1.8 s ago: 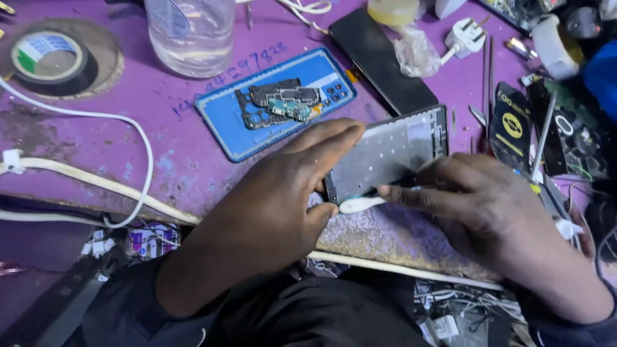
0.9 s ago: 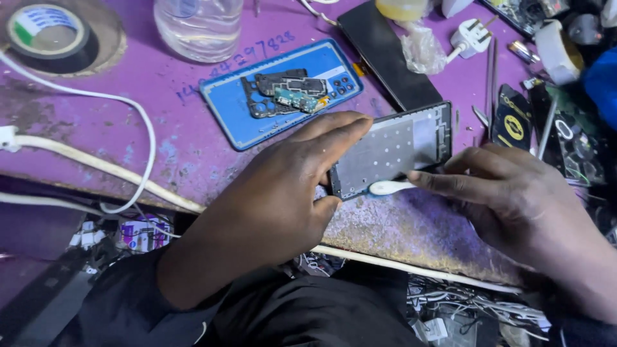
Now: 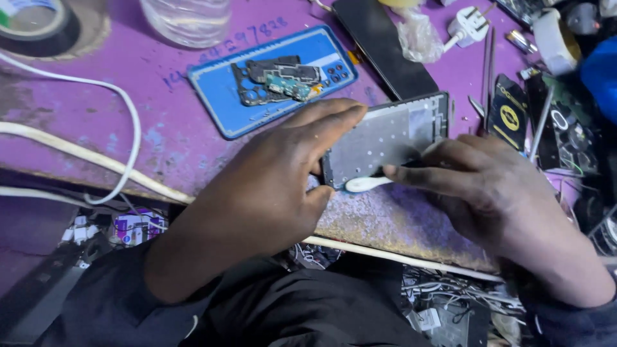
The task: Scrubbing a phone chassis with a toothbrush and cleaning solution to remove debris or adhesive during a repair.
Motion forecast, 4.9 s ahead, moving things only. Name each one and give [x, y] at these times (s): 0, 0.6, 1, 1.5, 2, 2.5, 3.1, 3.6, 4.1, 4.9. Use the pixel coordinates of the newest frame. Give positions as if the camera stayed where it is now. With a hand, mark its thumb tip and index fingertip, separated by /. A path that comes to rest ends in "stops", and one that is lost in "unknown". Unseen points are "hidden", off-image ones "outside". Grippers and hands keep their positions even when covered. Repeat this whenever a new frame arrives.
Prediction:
white and blue toothbrush: [380, 180] [431, 167] [414, 172] [429, 170] [449, 162] [440, 164] [414, 171] [449, 161] [448, 165] [407, 176]
right hand: [424, 185]/[393, 172] [475, 177]/[441, 158] [466, 185]/[426, 160] [478, 178]/[444, 158] [503, 167]/[464, 152] [497, 173]/[458, 153] [480, 176]/[431, 157] [504, 167]/[462, 152] [501, 173]/[471, 155] [476, 184]/[422, 160]

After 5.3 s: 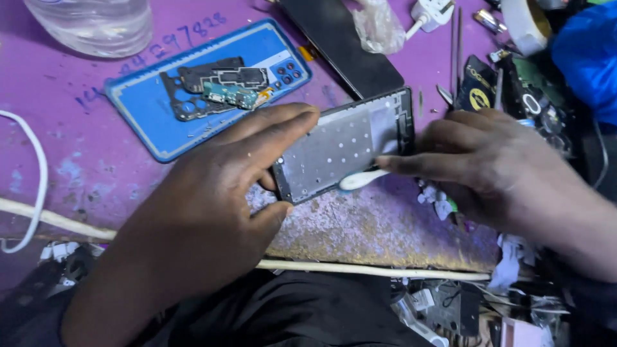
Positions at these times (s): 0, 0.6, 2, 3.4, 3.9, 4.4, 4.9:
black phone chassis: [344, 146] [348, 148] [351, 150] [411, 121] [415, 127] [402, 135] [395, 136]
white and blue toothbrush: [375, 174] [383, 173] [447, 107] stops
left hand: [276, 211]/[316, 113] [277, 212]/[319, 116] [282, 210]/[319, 114] [377, 189]/[368, 154] [379, 177]/[388, 155] [361, 174]/[371, 182] [356, 178]/[371, 174]
right hand: [445, 176]/[384, 161] [455, 176]/[399, 159] [542, 183]/[525, 142] [391, 193]/[489, 116] [432, 189]/[482, 123] [428, 191]/[471, 136] [428, 194]/[468, 143]

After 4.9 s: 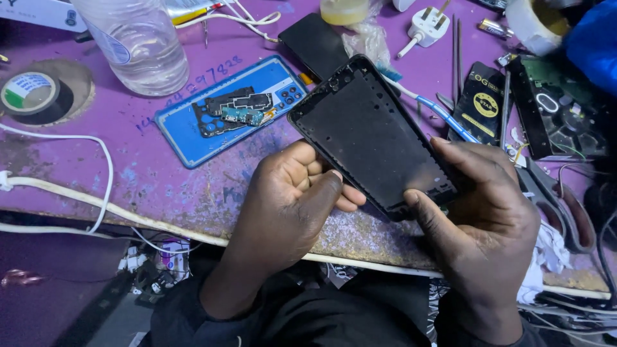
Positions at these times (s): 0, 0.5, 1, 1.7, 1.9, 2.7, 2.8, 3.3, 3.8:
left hand: [337, 177]/[353, 173] [343, 175]/[355, 172] [362, 188]/[360, 170] [348, 177]/[362, 168] [366, 188]/[365, 162] [370, 189]/[366, 159] [370, 193]/[367, 155] [366, 190]/[366, 168] [355, 187]/[362, 167]
right hand: [408, 190]/[442, 141] [413, 189]/[442, 144] [427, 189]/[439, 144] stops

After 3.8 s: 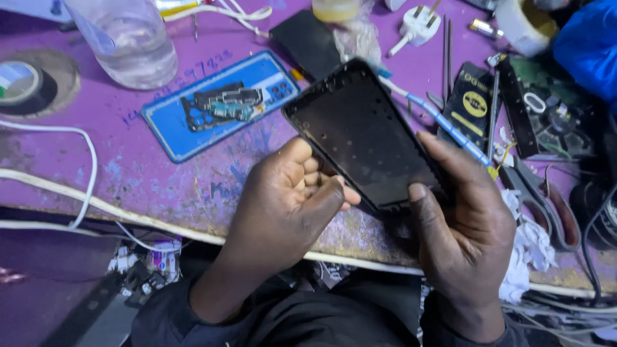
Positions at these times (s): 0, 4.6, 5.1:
black phone chassis: [363, 136] [439, 134] [457, 122]
right hand: [417, 185]/[431, 139] [439, 191]/[451, 140] [461, 181]/[475, 133]

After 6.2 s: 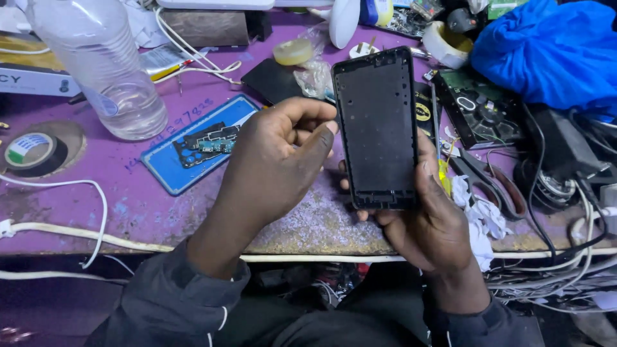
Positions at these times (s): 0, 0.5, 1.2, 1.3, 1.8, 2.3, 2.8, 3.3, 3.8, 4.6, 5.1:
black phone chassis: [378, 130] [366, 137] [364, 142] [362, 142] [361, 143] [359, 144] [362, 144] [363, 143] stops
left hand: [333, 128]/[337, 115] [330, 145]/[327, 139] [337, 176]/[331, 165] [336, 176]/[330, 165] [336, 173]/[333, 169] [343, 183]/[327, 170] [345, 184]/[327, 171] [349, 183]/[329, 172] [346, 179]/[331, 171] [344, 181]/[329, 176] [355, 192]/[335, 176]
right hand: [422, 165]/[401, 125] [412, 171]/[387, 127] [407, 172]/[387, 129] [409, 172]/[387, 130] [404, 175]/[386, 129] [406, 175]/[380, 132] [408, 174]/[387, 130] [404, 173]/[382, 126] [408, 174]/[387, 129] [410, 173]/[389, 129] [416, 169]/[393, 130]

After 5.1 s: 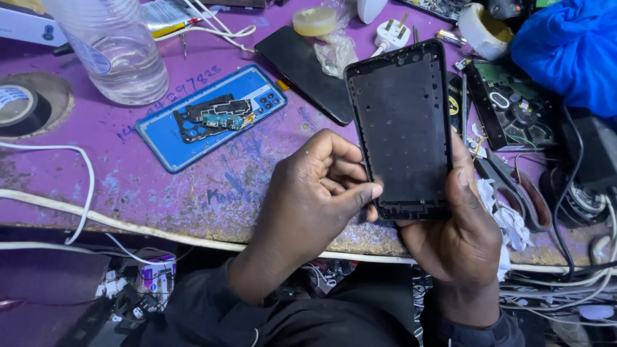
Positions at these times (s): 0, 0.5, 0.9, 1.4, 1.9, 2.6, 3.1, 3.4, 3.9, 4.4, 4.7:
black phone chassis: [401, 131] [402, 132] [415, 128] [426, 125] [420, 131] [428, 128] [434, 126] [436, 124] [427, 123] [412, 125] [408, 127]
left hand: [380, 188]/[359, 167] [367, 155]/[359, 167] [383, 173]/[372, 156] [392, 191]/[388, 146] [377, 123]/[371, 160] [389, 135]/[382, 157] [394, 154]/[400, 144] [396, 165]/[401, 140] [382, 166]/[396, 150] [370, 159]/[368, 165] [370, 170]/[361, 168]
right hand: [457, 170]/[430, 122] [459, 171]/[431, 117] [468, 169]/[448, 121] [477, 160]/[458, 111] [472, 168]/[448, 116] [480, 174]/[452, 113] [486, 166]/[469, 114] [489, 163]/[467, 110] [479, 164]/[460, 111] [458, 173]/[436, 122] [455, 175]/[430, 122]

